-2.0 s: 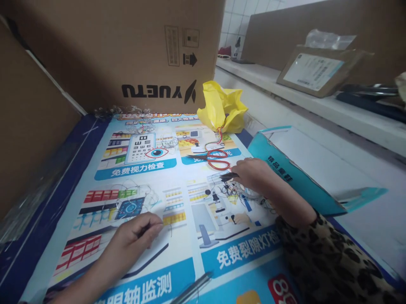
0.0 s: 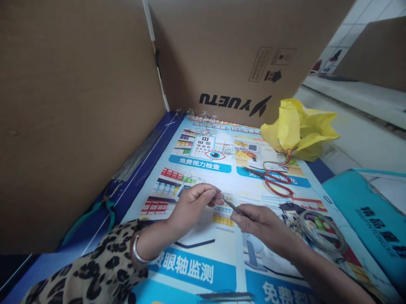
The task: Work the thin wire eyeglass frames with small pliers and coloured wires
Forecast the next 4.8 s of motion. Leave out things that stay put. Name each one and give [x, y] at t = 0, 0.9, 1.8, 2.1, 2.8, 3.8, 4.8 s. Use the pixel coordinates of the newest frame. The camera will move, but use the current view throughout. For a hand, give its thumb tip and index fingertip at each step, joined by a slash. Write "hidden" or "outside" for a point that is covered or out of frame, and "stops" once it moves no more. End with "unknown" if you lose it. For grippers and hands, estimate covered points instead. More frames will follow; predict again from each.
yellow-handled small pliers: [240, 212] [230, 227] [231, 228] [231, 227] [231, 227] [229, 224] [228, 220]
left hand: [215, 190]/[221, 195] [214, 190]/[216, 195] [213, 197]/[220, 199] [214, 199]/[222, 201] [215, 199]/[223, 202] [217, 194]/[215, 197] [216, 200]/[220, 199]
right hand: [233, 216]/[245, 228] [232, 219]/[226, 245] [233, 220]/[228, 249] [233, 220]/[228, 247] [233, 220]/[231, 249] [227, 223]/[228, 244] [225, 218]/[224, 238]

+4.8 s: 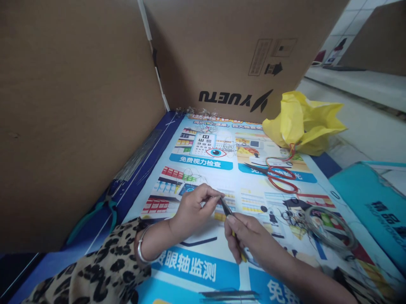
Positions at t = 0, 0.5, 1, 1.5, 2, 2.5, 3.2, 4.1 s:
yellow-handled small pliers: [230, 217] [232, 219] [227, 214] [222, 205] [218, 199] [220, 201] [227, 211] [229, 200]
short thin silver wire: [220, 197] [219, 197] [218, 193] [216, 188] [212, 183] [212, 184] [208, 197] [215, 184]
left hand: [217, 197]/[221, 196] [218, 194]/[213, 194] [217, 192]/[214, 192] [214, 187]/[210, 189] [207, 188]/[208, 187] [205, 188]/[209, 188] [210, 193]/[208, 196] [211, 182]/[210, 181]
right hand: [226, 215]/[227, 235] [226, 220]/[234, 239] [223, 213]/[225, 233] [219, 207]/[220, 223] [213, 201]/[214, 218] [215, 203]/[219, 221] [219, 213]/[233, 225] [224, 204]/[233, 218]

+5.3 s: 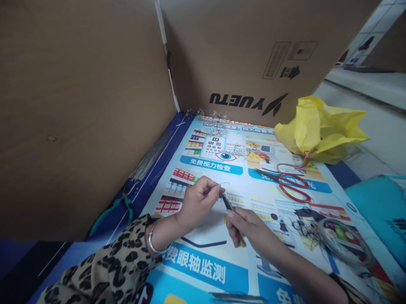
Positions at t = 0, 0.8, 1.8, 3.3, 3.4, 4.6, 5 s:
yellow-handled small pliers: [231, 209] [232, 208] [234, 212] [232, 245] [235, 253] [235, 174] [236, 178]
short thin silver wire: [224, 185] [224, 186] [223, 191] [230, 214] [227, 211] [219, 173] [219, 178]
left hand: [220, 187]/[219, 190] [220, 192]/[224, 200] [219, 196]/[223, 200] [230, 214]/[225, 219] [225, 212]/[222, 218] [194, 174]/[196, 170] [198, 177]/[199, 174]
right hand: [227, 210]/[229, 227] [227, 208]/[232, 226] [226, 215]/[236, 231] [232, 258]/[246, 266] [238, 268]/[253, 271] [223, 174]/[226, 176] [224, 178]/[226, 180]

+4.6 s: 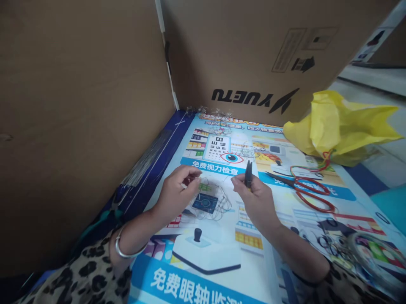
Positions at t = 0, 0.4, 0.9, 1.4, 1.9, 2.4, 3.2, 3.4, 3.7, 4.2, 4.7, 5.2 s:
yellow-handled small pliers: [248, 181] [248, 185] [253, 181] [256, 179] [254, 183] [255, 184] [256, 186] [257, 186] [258, 186] [255, 187] [248, 203] [240, 208]
short thin silver wire: [227, 179] [227, 184] [232, 182] [235, 183] [232, 185] [233, 187] [232, 191] [232, 191] [232, 190] [230, 193] [227, 196] [223, 198]
looped silver wire framework: [214, 199] [214, 199] [214, 199] [223, 202] [225, 204] [226, 209] [225, 217] [225, 217] [225, 217] [225, 218] [222, 226] [221, 232]
left hand: [198, 180]/[200, 175] [203, 184]/[203, 180] [203, 179]/[203, 171] [209, 181]/[206, 170] [212, 184]/[212, 187] [213, 187]/[214, 192] [216, 191]/[216, 196] [216, 192]/[216, 196] [216, 193]/[217, 198] [215, 195]/[217, 199] [216, 194]/[218, 200] [216, 195]/[216, 205]
right hand: [233, 180]/[235, 182] [234, 185]/[235, 187] [239, 181]/[239, 183] [242, 180]/[243, 182] [241, 183]/[241, 185] [242, 186]/[242, 189] [243, 189]/[242, 191] [243, 189]/[242, 190] [245, 188]/[243, 189] [242, 191]/[241, 192] [236, 201]/[231, 199] [232, 202]/[224, 201]

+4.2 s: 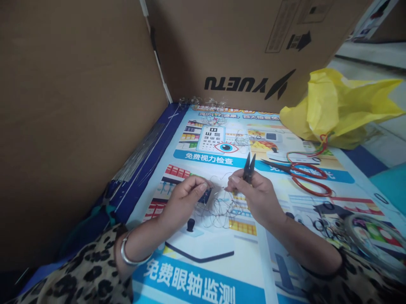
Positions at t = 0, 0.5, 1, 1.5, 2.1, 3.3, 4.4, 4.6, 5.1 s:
yellow-handled small pliers: [247, 174] [239, 190] [231, 195] [230, 199] [237, 189] [237, 189] [236, 191] stops
short thin silver wire: [221, 182] [218, 184] [214, 187] [213, 189] [217, 189] stops
looped silver wire framework: [216, 207] [213, 214] [212, 220] [211, 222] [214, 222] [213, 221] [212, 223] stops
left hand: [205, 184]/[208, 189] [206, 183]/[210, 189] [206, 184]/[207, 194] [206, 184]/[208, 194] [212, 197]/[210, 195] [210, 198]/[211, 197] stops
right hand: [234, 178]/[233, 180] [227, 189]/[222, 188] [224, 191]/[215, 190] [227, 193]/[215, 195] [222, 190]/[221, 193] [222, 190]/[223, 194] [222, 191]/[222, 194] stops

